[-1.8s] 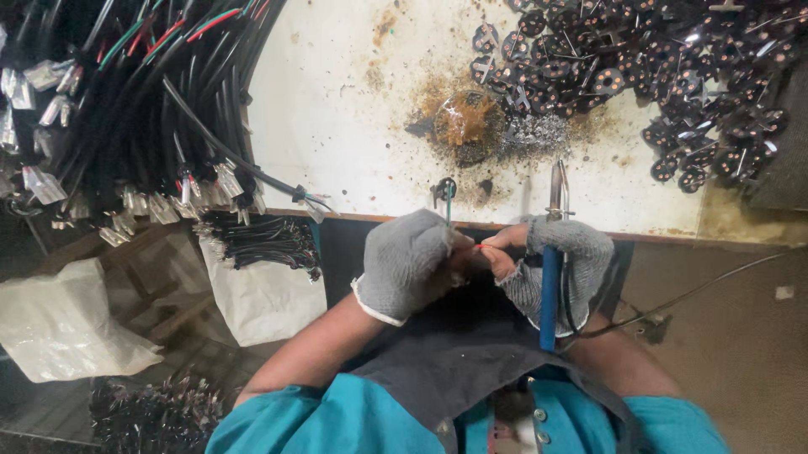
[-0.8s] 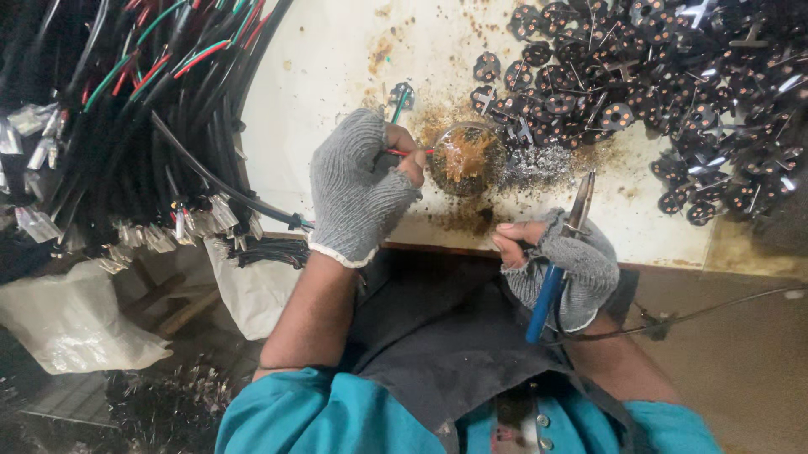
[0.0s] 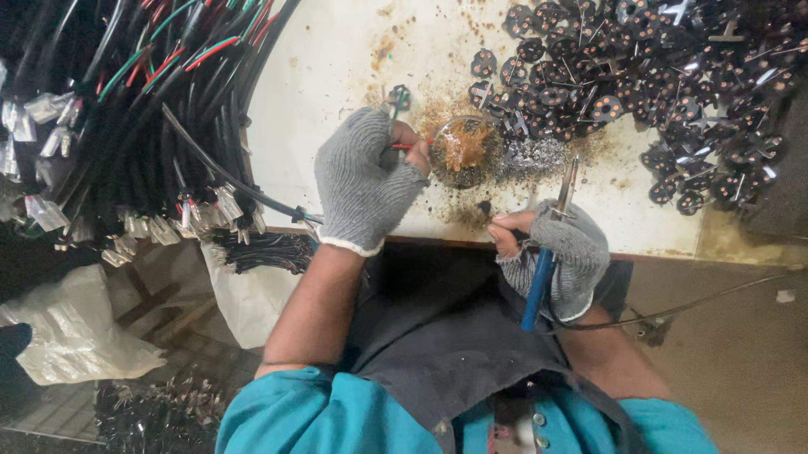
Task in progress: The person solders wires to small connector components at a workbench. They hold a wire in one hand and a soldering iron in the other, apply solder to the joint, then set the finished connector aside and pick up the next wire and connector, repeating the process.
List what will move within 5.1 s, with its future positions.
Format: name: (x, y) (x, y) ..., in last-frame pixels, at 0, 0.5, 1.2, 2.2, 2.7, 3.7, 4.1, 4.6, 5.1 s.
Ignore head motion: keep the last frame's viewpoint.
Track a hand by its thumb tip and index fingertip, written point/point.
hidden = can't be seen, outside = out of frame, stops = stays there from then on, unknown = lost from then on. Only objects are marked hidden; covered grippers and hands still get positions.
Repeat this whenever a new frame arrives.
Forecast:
blue-handled soldering iron: (548, 250) (557, 258) (528, 246) (531, 276) (520, 291) (516, 291) (513, 286) (525, 290) (544, 252)
black cable with red and green wires: (388, 141) (446, 274) (458, 231) stops
round black connector: (399, 97) (486, 241) (476, 222) stops
left hand: (425, 147)/(410, 149) (471, 298)/(459, 290) (458, 239)/(456, 233) (463, 224)/(458, 219) (468, 231)/(458, 225) (467, 232)/(461, 221) (465, 230)/(459, 223) (466, 227)/(459, 225) (465, 232)/(458, 232)
right hand: (495, 221)/(502, 222) (479, 257)/(499, 225) (481, 236)/(489, 214) (492, 280)/(508, 232) (502, 287)/(502, 272) (494, 271)/(505, 293) (499, 287)/(496, 278) (502, 279)/(510, 263) (510, 233)/(515, 232)

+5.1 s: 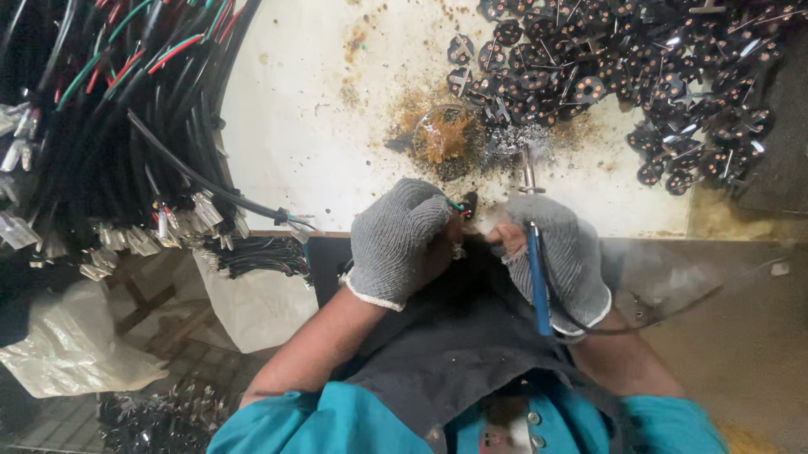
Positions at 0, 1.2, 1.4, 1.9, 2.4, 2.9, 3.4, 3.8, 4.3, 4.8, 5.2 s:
blue-handled soldering iron: (533, 240) (521, 221) (520, 225) (587, 225) (702, 133) (698, 124) (531, 238) (525, 252) (541, 242) (540, 215) (533, 219)
black cable with red and green wires: (447, 223) (441, 218) (398, 253) outside outside outside hidden hidden hidden hidden hidden
round black connector: hidden hidden hidden hidden hidden hidden (465, 222) (462, 230) (459, 248) (461, 235) (462, 224)
left hand: (453, 224)/(445, 225) (453, 229)/(446, 216) (393, 272)/(395, 243) (542, 246)/(553, 113) (453, 248)/(440, 245) (462, 245)/(451, 241) (464, 248)/(459, 226) (471, 248)/(452, 230) (437, 276)/(450, 252) (440, 249)/(467, 227) (443, 246)/(453, 216)
right hand: (498, 222)/(503, 221) (477, 217)/(473, 203) (478, 222)/(475, 209) (526, 203)/(534, 194) (628, 124)/(712, 86) (642, 102)/(697, 85) (480, 228)/(481, 221) (479, 226)/(482, 222) (475, 255)/(502, 235) (503, 201)/(494, 184) (502, 204)/(493, 189)

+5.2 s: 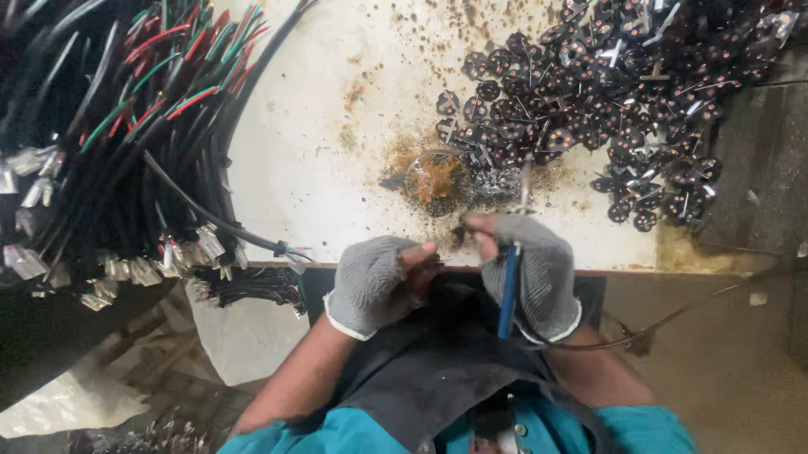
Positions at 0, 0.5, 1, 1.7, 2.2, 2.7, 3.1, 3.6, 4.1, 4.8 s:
blue-handled soldering iron: (515, 252) (516, 259) (513, 258) (499, 272) (498, 270) (561, 291) (580, 304) (546, 296) (566, 294) (552, 280)
black cable with grommet and red and green wires: (202, 212) (202, 212) (202, 212) (202, 212) (207, 215) (392, 296) (403, 312) (441, 302) (441, 272) (443, 290)
left hand: (432, 277)/(441, 249) (438, 253)/(445, 237) (438, 248)/(442, 233) (433, 273)/(435, 260) (256, 234)/(231, 210) (392, 332)/(381, 327) (385, 341)/(395, 330) (457, 317)/(455, 289) (439, 281)/(446, 271) (455, 298)/(455, 288)
right hand: (486, 238)/(478, 225) (469, 251)/(474, 237) (466, 249)/(472, 235) (456, 269)/(465, 253) (454, 261)/(467, 255) (485, 287)/(496, 262) (499, 283)/(496, 280) (480, 303)/(484, 291) (487, 292)/(500, 284) (485, 290)/(490, 283)

